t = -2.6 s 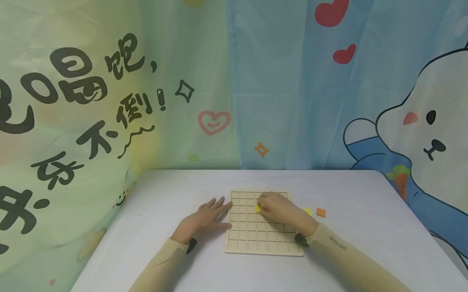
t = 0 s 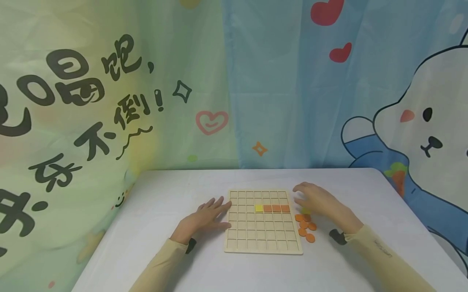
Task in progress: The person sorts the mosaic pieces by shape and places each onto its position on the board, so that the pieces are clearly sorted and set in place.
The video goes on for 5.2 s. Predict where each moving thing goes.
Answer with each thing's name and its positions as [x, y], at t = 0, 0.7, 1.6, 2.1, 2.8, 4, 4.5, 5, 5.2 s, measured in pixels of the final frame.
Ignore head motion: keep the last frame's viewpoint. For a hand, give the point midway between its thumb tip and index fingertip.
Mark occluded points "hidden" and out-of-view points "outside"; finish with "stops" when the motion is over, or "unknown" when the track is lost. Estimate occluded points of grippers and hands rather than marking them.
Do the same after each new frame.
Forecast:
yellow square tile: [306, 212] [306, 212] [305, 209] [305, 208] [305, 207] [301, 203] [299, 202] [295, 202] [292, 202]
right hand: [298, 195] [309, 206] [310, 207] [310, 207] [311, 207] [307, 203] [304, 203] [300, 202] [298, 203]

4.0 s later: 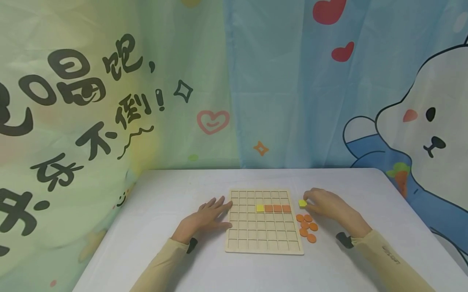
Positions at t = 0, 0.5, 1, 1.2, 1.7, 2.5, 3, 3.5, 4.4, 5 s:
yellow square tile: [303, 203] [300, 202] [296, 202] [294, 203] [289, 203] [281, 204] [276, 204] [269, 207] [258, 207] [252, 208]
right hand: [308, 204] [305, 203] [301, 202] [299, 203] [295, 204] [288, 204] [284, 205] [278, 207] [266, 208] [261, 208]

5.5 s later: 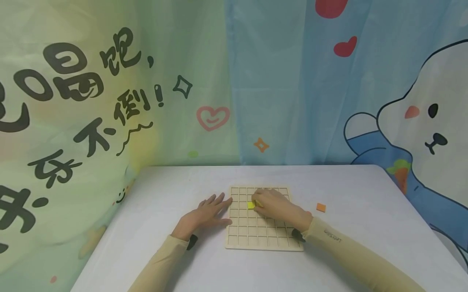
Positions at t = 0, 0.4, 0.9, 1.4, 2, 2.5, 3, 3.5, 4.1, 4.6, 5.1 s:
right hand: [259, 206] [259, 205] [259, 205] [260, 204] [264, 205] [271, 203] [283, 200] [299, 197] [317, 199] [325, 207] [324, 206]

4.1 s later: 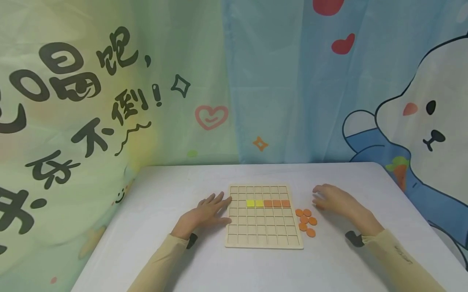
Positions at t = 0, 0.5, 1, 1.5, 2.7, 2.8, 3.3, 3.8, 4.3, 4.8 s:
orange square tile: hidden [321, 204] [320, 202] [315, 200] [300, 200] [299, 200] [293, 200] [286, 202] [282, 202] [276, 203]
right hand: [316, 197] [324, 205] [323, 204] [318, 201] [303, 201] [302, 201] [297, 200] [291, 202] [286, 202] [281, 202]

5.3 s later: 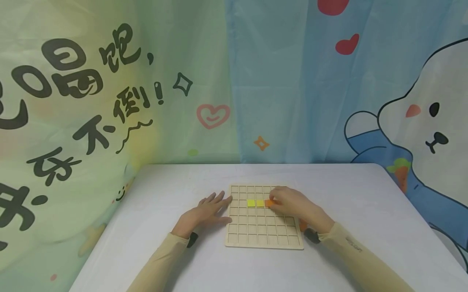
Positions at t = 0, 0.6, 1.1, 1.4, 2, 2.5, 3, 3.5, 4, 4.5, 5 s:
orange square tile: [271, 203] [265, 202] [259, 202] [255, 203] [246, 202] stops
right hand: [275, 203] [270, 202] [264, 202] [260, 203] [251, 202] [247, 202] [248, 202] [249, 203] [253, 201] [261, 202] [270, 202]

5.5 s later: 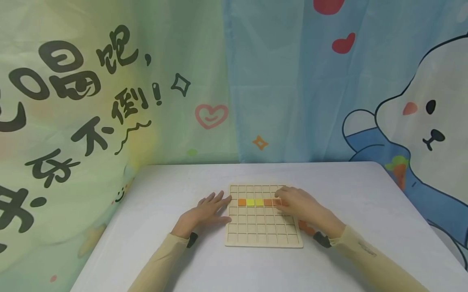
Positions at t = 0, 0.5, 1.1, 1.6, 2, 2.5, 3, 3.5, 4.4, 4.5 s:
orange round piece: [307, 211] [307, 211] [307, 211] [307, 211] [308, 209] [308, 209] [308, 207] [305, 206] [299, 204] [298, 205]
right hand: [280, 201] [292, 202] [306, 205] [310, 208] [312, 208] [311, 209] [311, 207] [308, 205] [302, 205] [301, 204]

